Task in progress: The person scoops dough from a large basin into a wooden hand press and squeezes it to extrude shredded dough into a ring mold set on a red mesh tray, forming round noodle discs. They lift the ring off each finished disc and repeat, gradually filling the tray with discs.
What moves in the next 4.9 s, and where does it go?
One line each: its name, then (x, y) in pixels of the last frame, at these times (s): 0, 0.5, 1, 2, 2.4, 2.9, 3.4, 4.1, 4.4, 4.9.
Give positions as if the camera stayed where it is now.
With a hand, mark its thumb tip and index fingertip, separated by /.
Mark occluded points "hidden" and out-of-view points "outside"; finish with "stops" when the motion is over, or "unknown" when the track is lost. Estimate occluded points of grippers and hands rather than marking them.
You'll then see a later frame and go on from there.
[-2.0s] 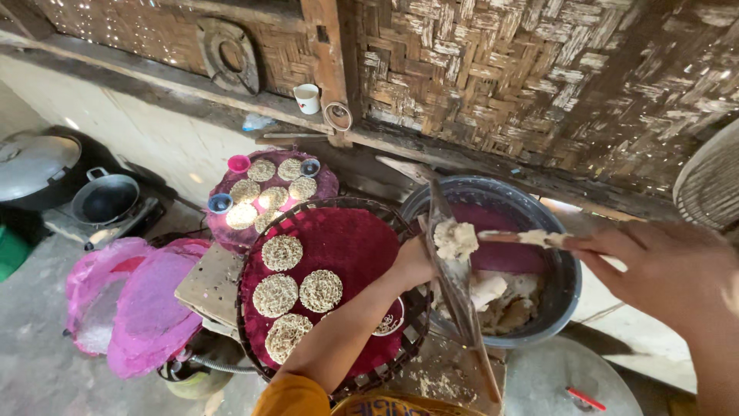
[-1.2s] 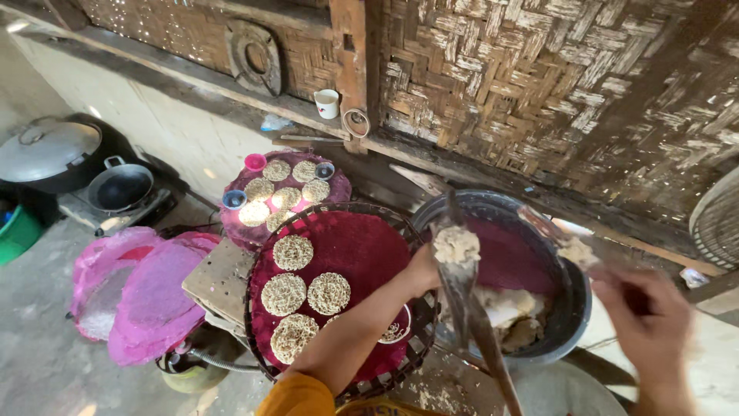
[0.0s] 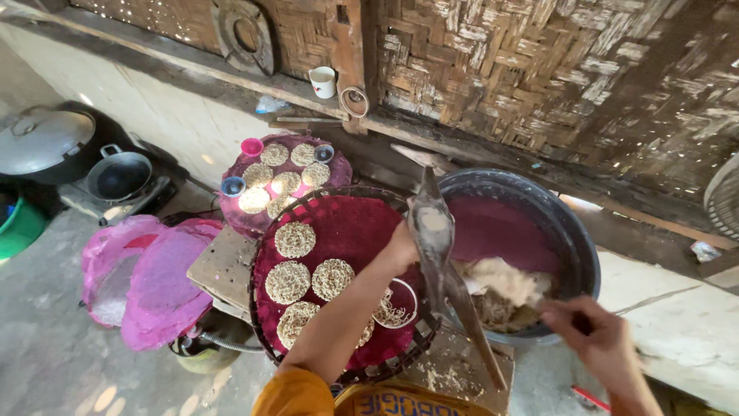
wooden press half with metal barrel: (432, 229) (363, 259) (358, 289) (334, 253) (345, 253) (360, 253) (349, 267) (348, 242) (314, 255) (238, 286)
wooden press handle with white plunger: (458, 295) (436, 312) (409, 282) (431, 236) (380, 237) (390, 242) (378, 258) (368, 225) (251, 264) (199, 268)
wooden dough spatula: (548, 307) hidden hidden hidden hidden hidden hidden hidden (546, 332) (546, 332)
left hand: (446, 231)/(444, 214) (382, 281)/(383, 205) (358, 310)/(368, 277) (331, 193)/(326, 129) (292, 169)/(310, 159) (304, 170)/(320, 166) (294, 182)/(314, 182) (354, 256)/(345, 224) (285, 263)/(279, 235) (247, 272)/(248, 239)
right hand: (547, 313)/(547, 302) (520, 327)/(460, 302) (404, 346)/(424, 267) (436, 279)/(405, 282) (419, 270)/(406, 282) (435, 283)/(429, 295) (418, 299)/(416, 303) (385, 271)/(375, 251) (385, 276)/(393, 277) (389, 279)/(396, 280)

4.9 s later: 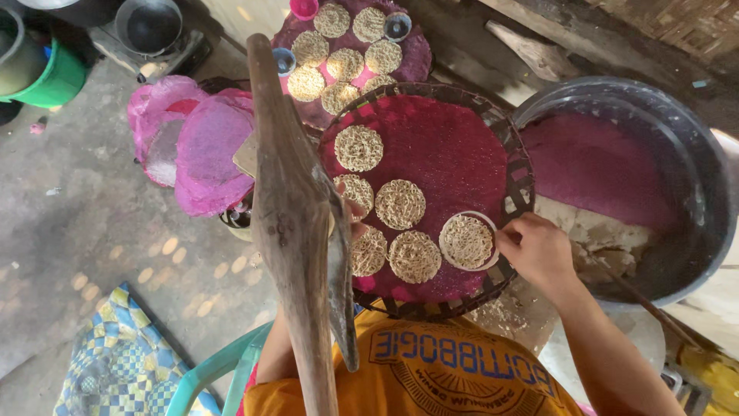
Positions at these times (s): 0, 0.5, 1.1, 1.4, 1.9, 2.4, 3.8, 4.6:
wooden press half with metal barrel: (339, 248) (329, 246) (324, 240) (317, 249) (309, 291) (406, 270) (381, 237) (380, 240)
wooden press handle with white plunger: (291, 220) (283, 217) (276, 213) (270, 216) (260, 264) (457, 259) (420, 225) (422, 244)
white ring mold: (469, 240) (465, 236) (450, 186) (413, 259) stops
round woven tray with red mesh: (421, 202) (421, 202) (421, 202) (419, 199) (425, 211) (406, 230) stops
left hand: (354, 236)/(348, 182) (344, 238)/(343, 183) (342, 236)/(341, 182) (336, 247)/(335, 189) (327, 303)/(331, 237) (426, 288)/(407, 240) (279, 120)/(324, 102) (291, 142)/(332, 141)
right hand: (497, 236)/(505, 237) (493, 232)/(501, 232) (471, 177)/(481, 175) (513, 161)/(533, 165) (504, 278)/(500, 267) (509, 348)/(464, 327) (474, 246)/(475, 273) (470, 269)/(480, 292)

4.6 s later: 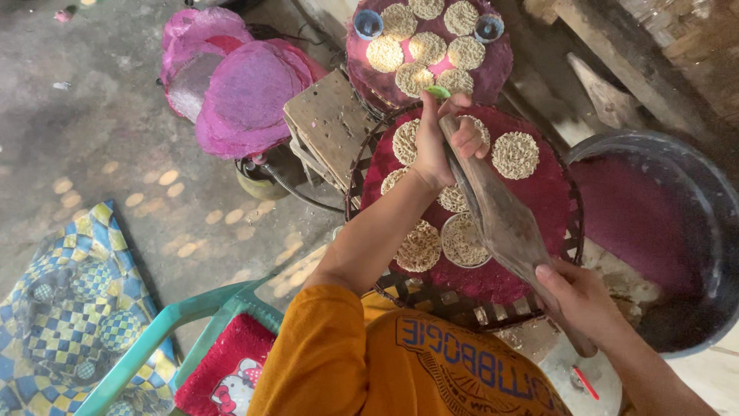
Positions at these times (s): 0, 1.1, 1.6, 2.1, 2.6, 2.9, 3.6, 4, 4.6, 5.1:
wooden press half with metal barrel: (473, 214) (425, 265) (421, 266) (418, 267) hidden hidden hidden hidden hidden hidden
wooden press handle with white plunger: (510, 229) (384, 208) (381, 209) (380, 211) (362, 204) (367, 217) (370, 218) (372, 215) (356, 220) (358, 229)
white ring mold: (468, 240) (477, 239) (485, 239) (517, 235) outside (666, 263) (631, 267) (716, 257) (644, 260) (736, 249)
left hand: (417, 93)/(464, 104) (443, 217)/(427, 185) (439, 218)/(426, 198) (431, 213)/(419, 204) (422, 217)/(408, 216) (425, 221)/(413, 223) (430, 225)/(418, 225) (424, 218)/(418, 220) (411, 226)/(407, 227) (421, 232)/(411, 227)
right hand: (541, 267)/(539, 293) (504, 237)/(513, 243) (513, 236)/(521, 241) (549, 234)/(550, 236) (719, 286)/outside (624, 271)/(626, 266) (613, 275)/(611, 266) (703, 280)/(701, 275) (614, 257)/(615, 250) (709, 262)/(703, 253)

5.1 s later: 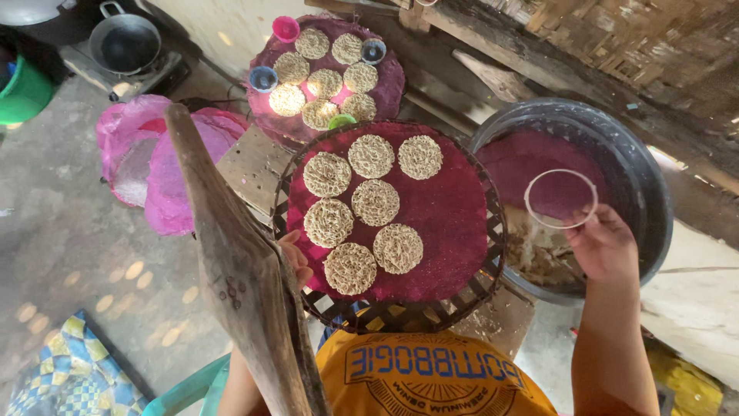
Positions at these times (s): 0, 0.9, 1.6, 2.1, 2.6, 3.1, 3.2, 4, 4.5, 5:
wooden press half with metal barrel: hidden hidden (338, 287) (343, 294) (344, 313) (332, 334) (331, 334) (350, 332) (395, 258) (529, 269)
wooden press handle with white plunger: (245, 283) (304, 265) (293, 260) (301, 261) (301, 280) (293, 307) (289, 311) (307, 307) (423, 253) (576, 265)
white ring mold: (561, 199) (525, 268) (413, 236) (411, 231) (416, 259) (416, 259) (416, 259) (428, 244) (434, 231) (434, 231)
left hand: (314, 264)/(299, 264) (352, 250)/(343, 250) (354, 258)/(343, 254) (358, 256)/(346, 248) (359, 275)/(348, 266) (352, 307)/(341, 297) (351, 308)/(339, 299) (365, 308)/(355, 290) (406, 269)/(380, 264) (496, 277)/(495, 269)
right hand: (585, 208)/(578, 202) (566, 255)/(562, 241) (448, 232)/(436, 227) (440, 226)/(432, 218) (498, 236)/(495, 239) (474, 304)/(464, 300) (469, 317)/(460, 322) (435, 269)/(438, 263) (472, 282)/(453, 256) (559, 257)/(588, 241)

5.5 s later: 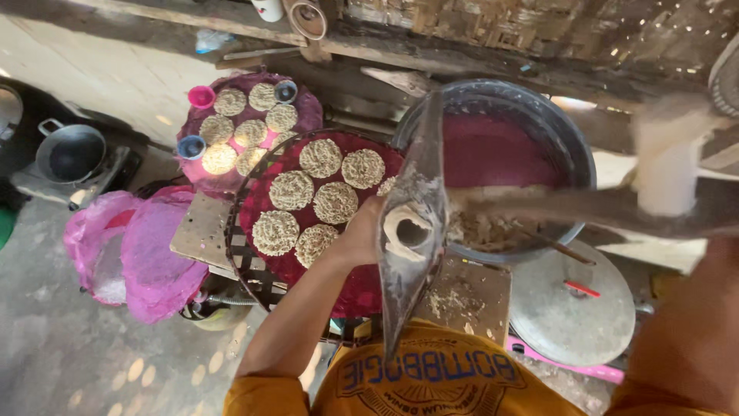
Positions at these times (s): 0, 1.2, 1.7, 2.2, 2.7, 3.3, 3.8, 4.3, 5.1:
wooden press half with metal barrel: (410, 229) (377, 222) (383, 240) (463, 208) (501, 193) (481, 180) (460, 163) (499, 182) (487, 162)
wooden press handle with white plunger: (658, 208) (456, 210) (451, 243) (480, 263) (514, 268) (483, 253) (480, 233) (486, 243) (514, 227)
wooden dough spatula: (552, 244) (571, 174) (578, 202) (641, 169) (614, 164) (599, 154) (614, 123) (577, 160) (565, 194)
left hand: (433, 252)/(437, 214) (379, 192)/(410, 184) (374, 203)/(412, 202) (464, 222)/(460, 188) (498, 195)/(490, 178) (482, 177)/(475, 162) (468, 161)/(456, 152) (496, 181)/(490, 166) (496, 160)/(484, 139)
right hand: (676, 190)/(708, 167) (566, 175)/(567, 176) (559, 205)/(573, 208) (645, 185)/(624, 165) (595, 180)/(593, 158) (639, 161)/(614, 141) (639, 134)/(608, 124) (581, 164)/(595, 157) (584, 206)/(581, 206)

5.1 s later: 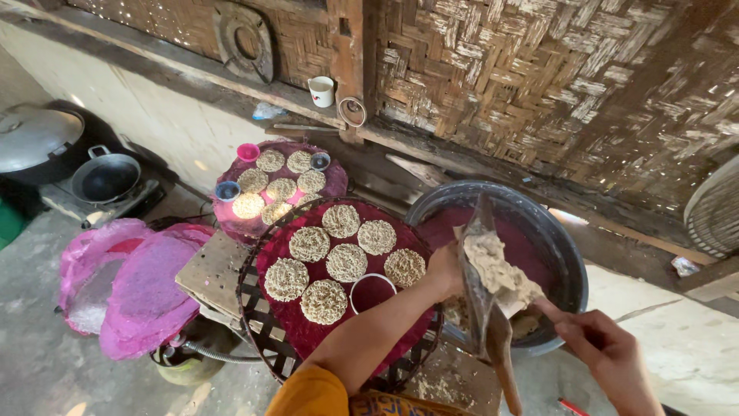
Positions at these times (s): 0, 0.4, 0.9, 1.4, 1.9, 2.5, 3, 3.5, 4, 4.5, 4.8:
wooden press half with metal barrel: (478, 266) (491, 267) (494, 274) (468, 256) (363, 212) (363, 276) (370, 283) (356, 290) (357, 276) (345, 263) (352, 261)
wooden press handle with white plunger: (498, 333) (506, 332) (497, 344) (476, 321) (434, 293) (432, 257) (397, 264) (441, 242) (386, 256) (368, 244) (374, 244)
wooden dough spatula: (548, 310) (556, 300) (553, 299) (543, 293) hidden hidden hidden hidden hidden hidden hidden
left hand: (486, 265)/(478, 245) (491, 265)/(484, 242) (498, 267)/(492, 252) (486, 257)/(491, 241) (392, 233)/(400, 213) (366, 295)/(372, 268) (365, 294)/(360, 278) (293, 220)/(307, 135) (276, 185)/(301, 176) (252, 169)/(273, 168) (271, 170)/(291, 170)
right hand: (564, 325)/(562, 324) (559, 308)/(577, 307) (559, 312)/(576, 311) (552, 311)/(558, 306) (495, 310)/(495, 286) (411, 309)/(449, 221) (390, 326)/(412, 254) (419, 290)/(398, 323) (417, 277)/(405, 294) (410, 274)/(415, 292) (410, 274)/(404, 287)

